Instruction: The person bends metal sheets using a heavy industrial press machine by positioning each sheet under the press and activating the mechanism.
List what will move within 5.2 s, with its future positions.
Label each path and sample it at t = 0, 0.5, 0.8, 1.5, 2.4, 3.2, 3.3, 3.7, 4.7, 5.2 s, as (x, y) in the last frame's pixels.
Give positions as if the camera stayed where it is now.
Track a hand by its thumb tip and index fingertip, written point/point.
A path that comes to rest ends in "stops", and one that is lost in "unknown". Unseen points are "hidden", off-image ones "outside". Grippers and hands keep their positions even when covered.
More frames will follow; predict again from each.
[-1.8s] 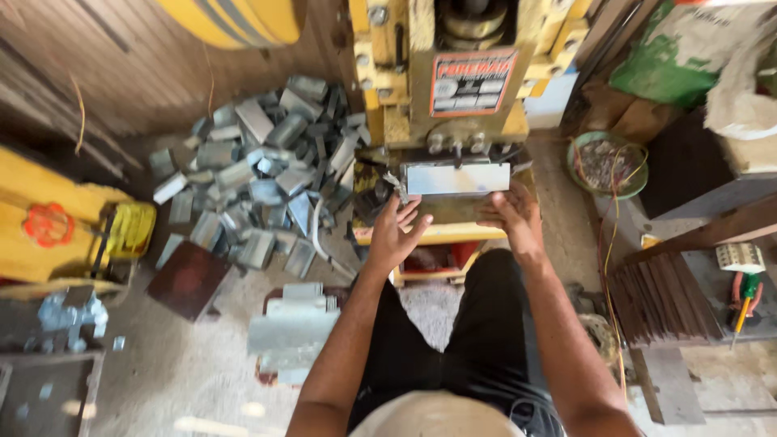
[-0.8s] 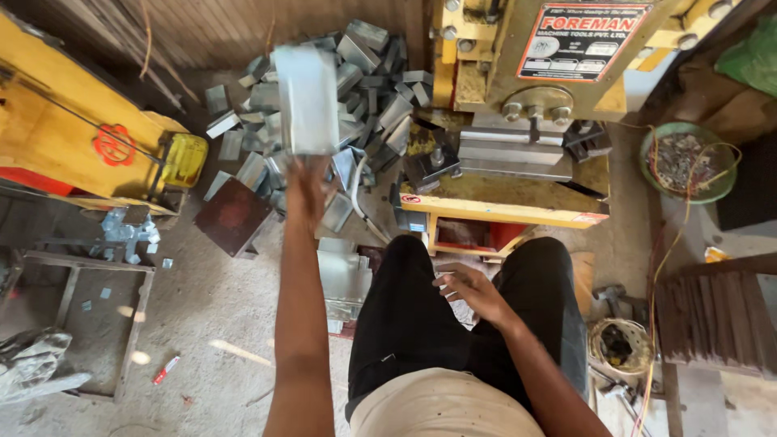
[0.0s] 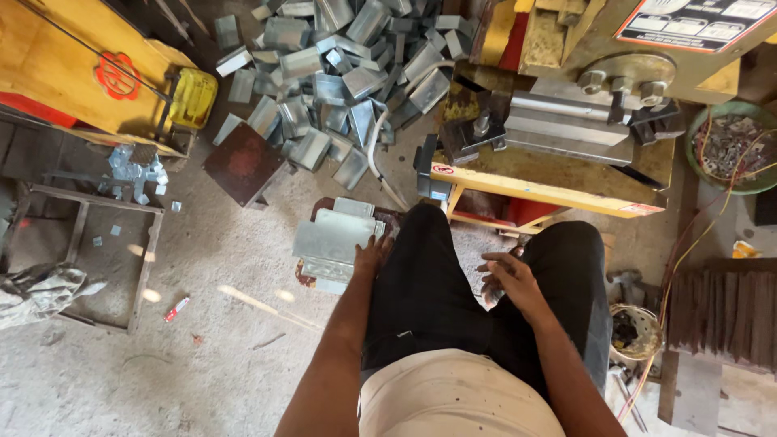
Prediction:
galvanized metal sheet: (334, 240) (340, 239) (334, 248) (496, 222) (609, 204) (600, 189) (619, 155) (612, 172) (591, 169) (586, 171)
left hand: (389, 252)/(391, 235) (354, 271)/(319, 265) (335, 264)/(289, 276) (404, 210)/(384, 192) (519, 223)/(509, 214) (508, 192)/(508, 189) (483, 176)/(505, 179) (492, 181)/(525, 180) (508, 185)/(506, 189) (508, 189)/(511, 189)
right hand: (492, 266)/(484, 261) (493, 264)/(484, 260) (492, 262)/(483, 259) (535, 278)/(503, 263) (615, 244)/(626, 220) (629, 232)/(644, 204) (680, 224)/(656, 200) (660, 191)/(651, 183) (666, 229)/(636, 211) (697, 221)/(631, 206)

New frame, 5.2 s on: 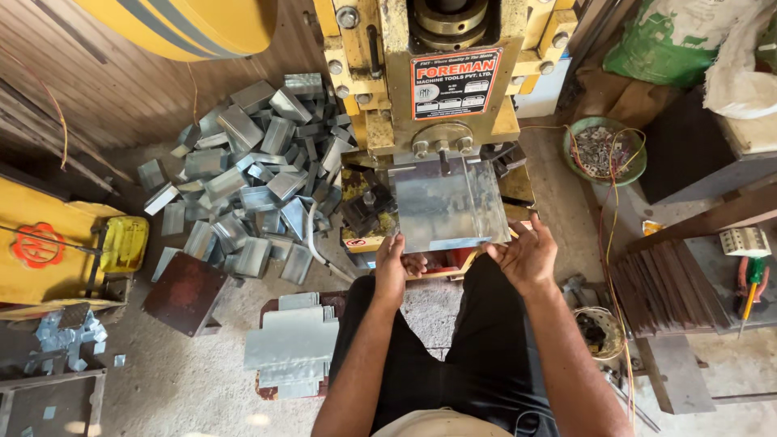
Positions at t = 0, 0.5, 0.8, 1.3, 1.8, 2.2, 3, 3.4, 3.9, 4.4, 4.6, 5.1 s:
galvanized metal sheet: (449, 204) (453, 182) (444, 190) (441, 199) (439, 199) (445, 178) (448, 219) (444, 190) (443, 187) (442, 196) (446, 232) (336, 318)
left hand: (399, 237)/(405, 236) (379, 228)/(411, 229) (390, 223)/(428, 228) (408, 234)/(401, 234) (403, 246)/(409, 246) (433, 218)/(440, 220) (358, 223)/(412, 222) (412, 222)/(404, 211) (410, 213)/(397, 208) (410, 229)/(398, 213) (400, 253)/(399, 251) (318, 341)/(322, 347)
right hand: (536, 215)/(496, 218) (537, 200)/(495, 207) (497, 186)/(494, 195) (460, 238)/(448, 239) (457, 231)/(449, 236) (476, 230)/(462, 234) (495, 221)/(496, 203) (469, 219)/(491, 184) (474, 205)/(489, 184) (484, 213)/(486, 193) (491, 227)/(491, 221) (390, 322)/(381, 311)

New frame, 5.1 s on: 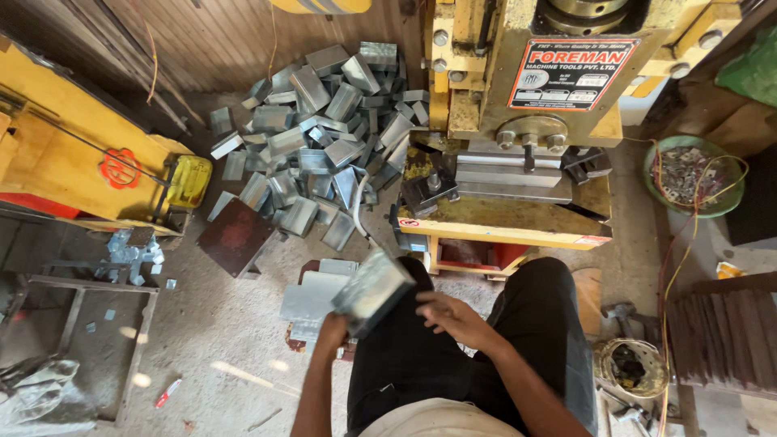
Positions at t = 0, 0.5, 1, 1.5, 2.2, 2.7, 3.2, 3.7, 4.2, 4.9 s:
galvanized metal sheet: (374, 291) (315, 94) (344, 85) stops
galvanized metal sheet: (310, 301) (310, 301) (310, 301) (326, 301) (326, 308) (325, 306) (322, 308) (322, 304) (328, 304) (341, 291)
left hand: (352, 309)/(355, 316) (311, 198)/(297, 189) (377, 289)/(374, 277) (325, 316)/(292, 321) (321, 336)/(286, 343) (325, 319)/(281, 331) (336, 323)/(290, 319) (315, 310)/(277, 310) (307, 306)/(275, 310) (320, 268)/(305, 262)
right hand: (431, 307)/(422, 295) (451, 299)/(444, 295) (458, 296)/(451, 294) (456, 292)/(450, 291) (459, 294)/(452, 292) (459, 295)/(453, 293) (458, 302)/(453, 300) stops

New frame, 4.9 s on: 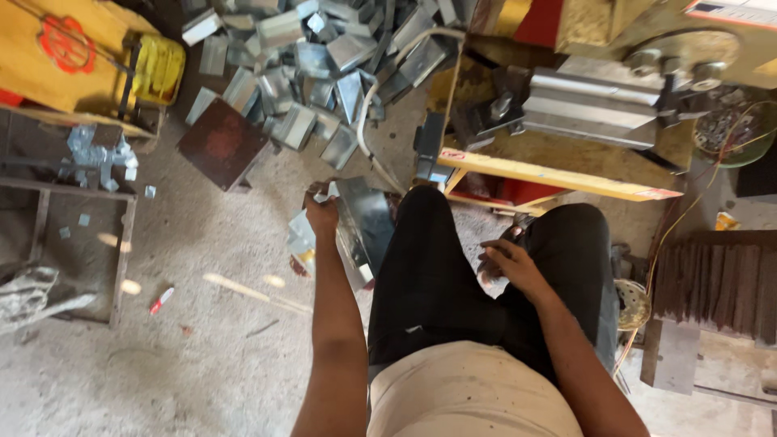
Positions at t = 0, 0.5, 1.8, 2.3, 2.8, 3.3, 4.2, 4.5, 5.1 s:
galvanized metal sheet: (361, 228) (488, 217) (603, 161) (630, 141) (658, 170) (606, 160) (626, 133) (599, 141) (614, 136)
left hand: (330, 195)/(312, 187) (480, 272)/(484, 264) (535, 179)/(531, 181) (512, 162)/(538, 173) (546, 198)/(571, 185) (553, 178)/(544, 178) (503, 157)/(528, 184) (521, 163)/(552, 177) (551, 174)/(533, 161)
right hand: (491, 248)/(483, 247) (599, 228)/(539, 231) (665, 203)/(670, 175) (738, 194)/(688, 167) (677, 231)/(676, 213) (686, 213)/(660, 202) (729, 193)/(657, 177) (675, 151)/(652, 148) (612, 187)/(584, 194)

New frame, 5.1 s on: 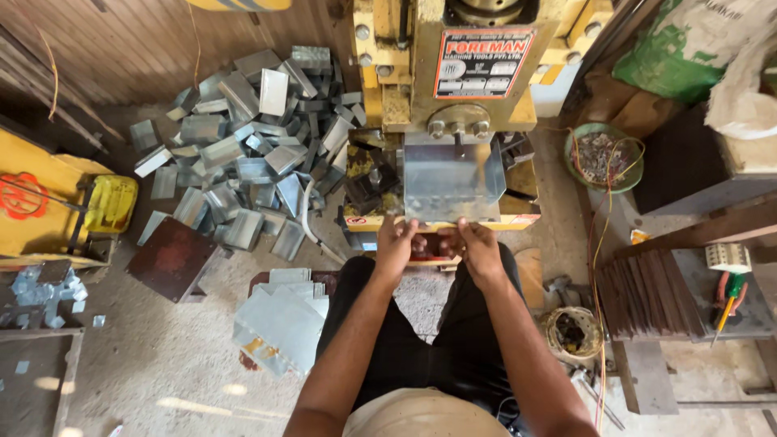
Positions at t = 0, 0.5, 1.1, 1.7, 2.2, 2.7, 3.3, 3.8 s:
galvanized metal sheet: (450, 182) (452, 177) (476, 214) (441, 165) (452, 170) (454, 205) (299, 275) hidden
left hand: (415, 218)/(406, 212) (421, 231)/(425, 230) (447, 218)/(453, 238) (415, 195)/(404, 187) (418, 193)/(389, 179) (410, 226)/(400, 219) (291, 300)/(294, 303) (264, 273)/(238, 279)
right hand: (462, 218)/(448, 228) (464, 219)/(453, 223) (526, 226)/(488, 208) (467, 195)/(488, 168) (475, 192)/(499, 172) (509, 204)/(511, 193) (385, 303)/(375, 292) (405, 291)/(398, 288)

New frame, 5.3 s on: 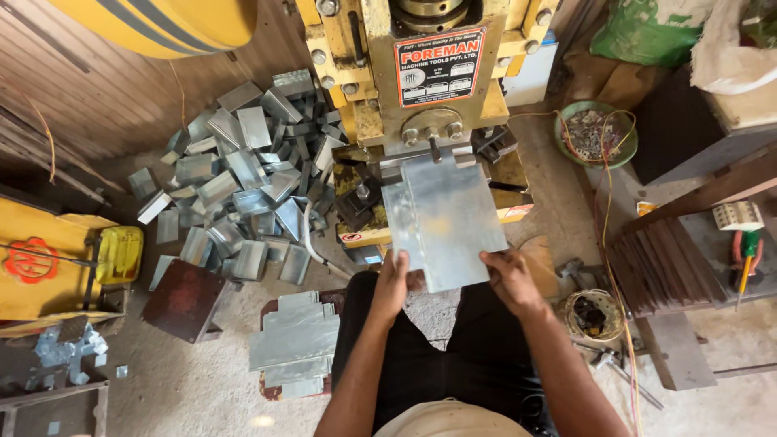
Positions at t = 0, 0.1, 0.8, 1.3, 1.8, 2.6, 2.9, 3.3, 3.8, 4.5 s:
galvanized metal sheet: (443, 221) (441, 217) (440, 197) (446, 172) (448, 192) (438, 197) (437, 194) (439, 186) (440, 190) (433, 186)
left hand: (400, 252)/(406, 246) (408, 253)/(411, 247) (383, 225)/(398, 229) (366, 219)/(400, 214) (417, 238)/(429, 219) (390, 224)/(397, 227) (380, 224)/(398, 227) (374, 220)/(411, 217) (415, 223)/(412, 220) (402, 225)/(404, 225)
right hand: (485, 254)/(481, 256) (484, 250)/(481, 247) (484, 226)/(490, 216) (529, 191)/(502, 195) (473, 265)/(462, 259) (517, 200)/(486, 204) (520, 192)/(484, 201) (499, 166)/(480, 181) (464, 224)/(458, 222) (457, 221)/(446, 232)

